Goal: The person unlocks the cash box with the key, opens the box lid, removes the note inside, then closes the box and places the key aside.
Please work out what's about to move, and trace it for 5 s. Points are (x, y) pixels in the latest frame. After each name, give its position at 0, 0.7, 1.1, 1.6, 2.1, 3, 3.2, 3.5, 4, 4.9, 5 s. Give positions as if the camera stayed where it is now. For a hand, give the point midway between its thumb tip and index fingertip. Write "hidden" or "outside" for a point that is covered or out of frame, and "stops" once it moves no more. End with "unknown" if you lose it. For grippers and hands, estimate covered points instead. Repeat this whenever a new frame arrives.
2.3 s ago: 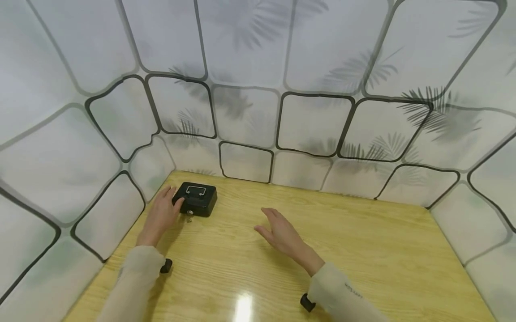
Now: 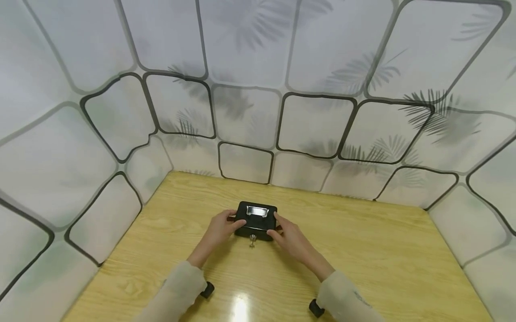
black metal cash box: (256, 220) (278, 223) (287, 224) stops
small silver keys: (252, 240) (275, 242) (284, 243) stops
left hand: (241, 216) (264, 217) (272, 219) stops
right hand: (270, 221) (293, 224) (303, 225) (304, 226) (304, 225) (305, 228) (306, 232) (303, 237) (290, 244) (283, 249) (283, 249)

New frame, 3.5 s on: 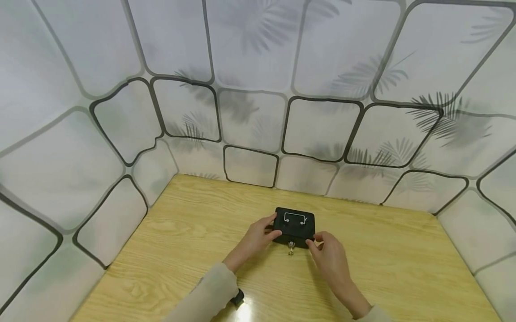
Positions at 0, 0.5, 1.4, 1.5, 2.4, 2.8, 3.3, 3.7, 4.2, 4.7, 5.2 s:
right hand: (309, 241) (296, 248) (288, 254) (289, 253) (288, 251) (288, 251) (288, 251) (300, 252) (317, 236) (310, 230) (310, 229)

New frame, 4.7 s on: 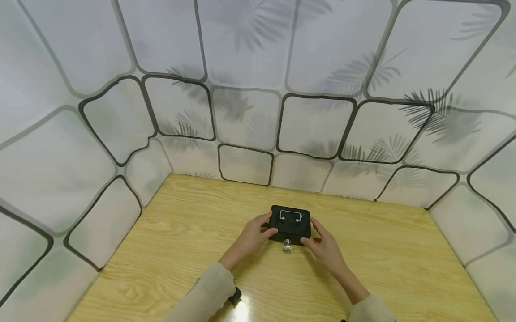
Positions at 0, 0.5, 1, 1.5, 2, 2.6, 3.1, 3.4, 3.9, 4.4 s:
left hand: (274, 219) (275, 220) (275, 221) (275, 221) (276, 215) (277, 207) (278, 202) (278, 198) (276, 195) (275, 192)
right hand: (306, 227) (305, 227) (306, 227) (306, 227) (307, 221) (309, 213) (309, 208) (309, 204) (309, 199) (312, 195)

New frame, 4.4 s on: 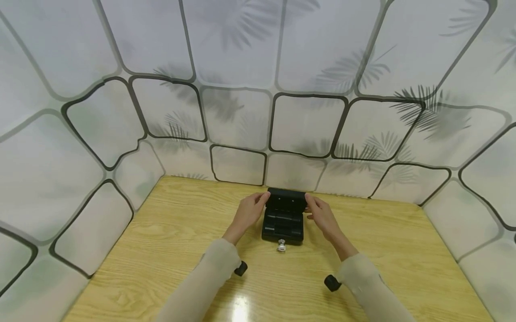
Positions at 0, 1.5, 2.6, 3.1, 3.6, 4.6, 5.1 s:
left hand: (268, 192) (265, 204) (265, 212) (266, 215) (267, 218) stops
right hand: (305, 195) (307, 197) (300, 219) (298, 223) stops

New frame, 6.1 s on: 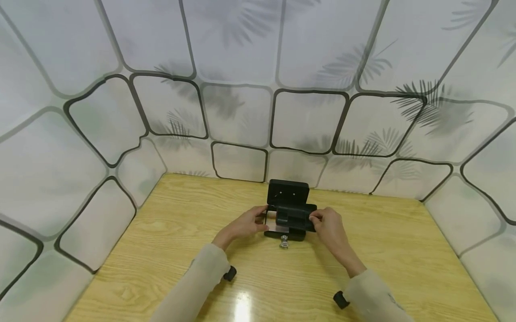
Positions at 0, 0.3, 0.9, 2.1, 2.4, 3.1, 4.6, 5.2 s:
black plastic coin tray: (295, 216) (306, 218) (327, 216) (334, 214) (333, 213) (330, 209) stops
right hand: (309, 217) (320, 220) (341, 219) (346, 216) (345, 214) (343, 210) (312, 207) (294, 216)

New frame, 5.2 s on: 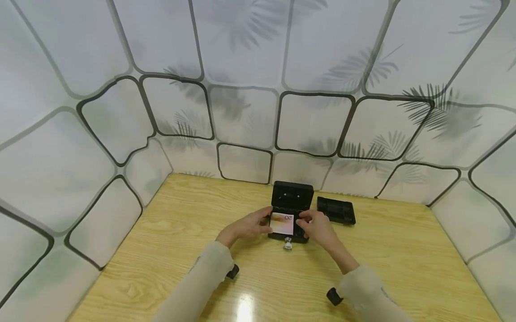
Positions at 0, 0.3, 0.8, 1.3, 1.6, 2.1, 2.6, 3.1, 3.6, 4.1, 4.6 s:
pink banknote: (282, 224) (282, 224) (282, 223) (282, 220) (281, 219) (284, 216) (291, 210) (309, 207) (335, 212) (336, 226) (331, 238)
right hand: (298, 218) (295, 223) (291, 230) (289, 219) (286, 223) (290, 220) (297, 213) (315, 211) (341, 218) (341, 231) (336, 240)

